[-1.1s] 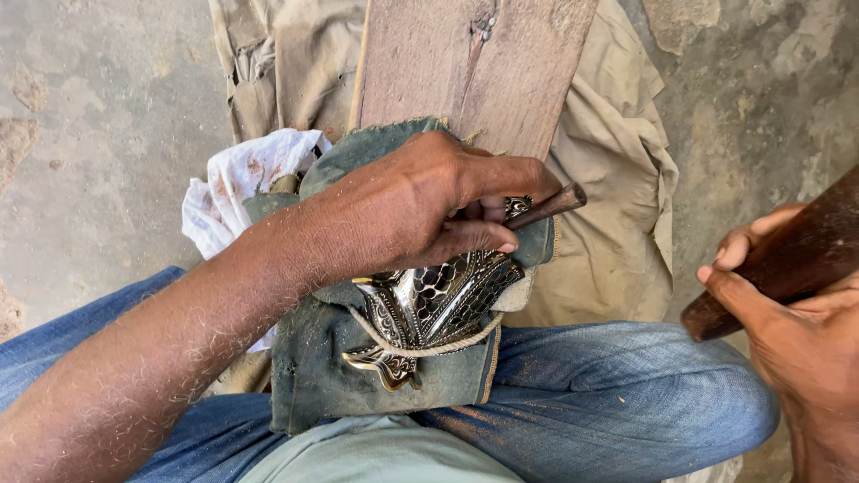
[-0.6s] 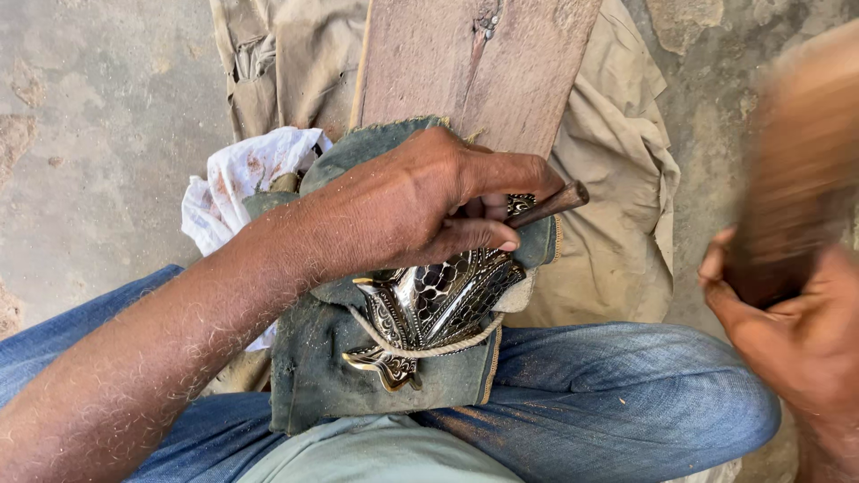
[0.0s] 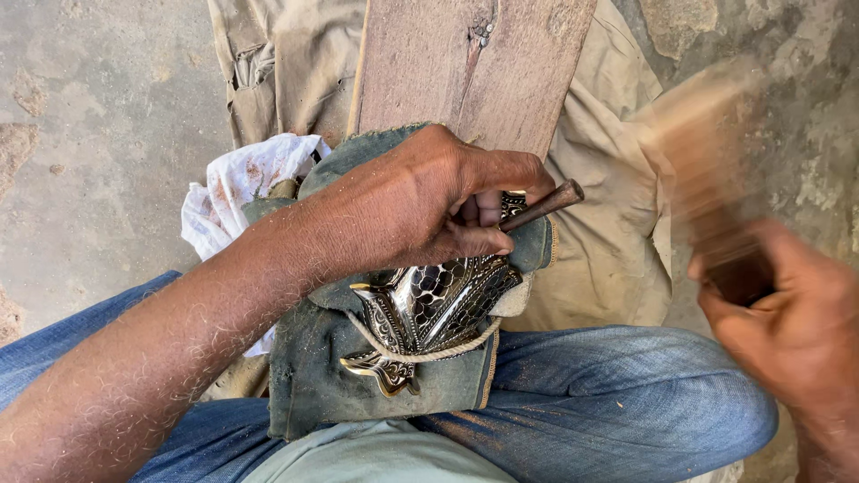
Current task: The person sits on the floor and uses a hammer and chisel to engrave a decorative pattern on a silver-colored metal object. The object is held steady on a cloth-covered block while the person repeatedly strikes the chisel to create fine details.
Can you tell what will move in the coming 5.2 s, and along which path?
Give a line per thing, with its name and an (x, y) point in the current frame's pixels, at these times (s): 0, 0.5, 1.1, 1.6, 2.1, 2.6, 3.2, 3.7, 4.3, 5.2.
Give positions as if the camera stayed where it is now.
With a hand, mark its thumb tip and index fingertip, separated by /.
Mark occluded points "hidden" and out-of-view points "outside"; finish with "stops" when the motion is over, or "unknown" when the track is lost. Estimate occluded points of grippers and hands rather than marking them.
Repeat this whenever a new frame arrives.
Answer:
wooden mallet stick: (707, 188) (697, 180) (665, 218) (668, 198) (662, 211) (711, 170) (801, 161) (676, 201) (707, 174) (684, 156)
dark metal chisel: (541, 205) (538, 206) (540, 208) (538, 202) (535, 201) (530, 197) (538, 195) (536, 195) (527, 194) (467, 215)
left hand: (504, 254)/(546, 189) (513, 253)/(555, 182) (519, 251)/(563, 185) (510, 248)/(555, 180) (507, 246)/(547, 173) (507, 242)/(546, 171) (517, 241)/(558, 170) (507, 241)/(541, 178) (503, 244)/(534, 179) outside
right hand: (695, 283)/(694, 252) (687, 281)/(696, 250) (706, 280)/(705, 242) (688, 285)/(688, 256) (696, 275)/(686, 234) (686, 269)/(697, 239) (704, 273)/(718, 235) (715, 273)/(716, 225) (721, 269)/(733, 228) (645, 226)/(651, 182)

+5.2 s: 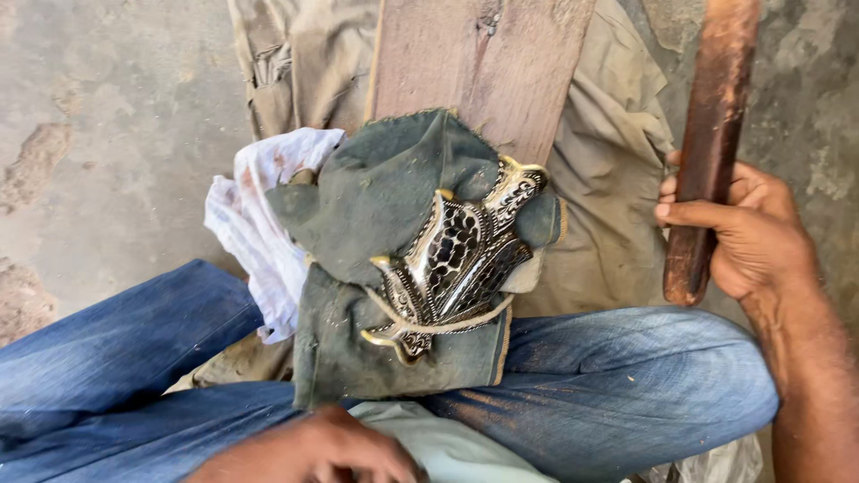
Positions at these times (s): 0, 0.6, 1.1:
wooden mallet stick: (710, 141) (778, 193) (734, 193)
dark metal chisel: (492, 201) (454, 214) (481, 211)
left hand: outside/(404, 462) (453, 260)/(445, 218) (471, 250)/(475, 197)
right hand: (667, 213)/(674, 168) (739, 177)/(750, 176) (644, 310)/(670, 267)

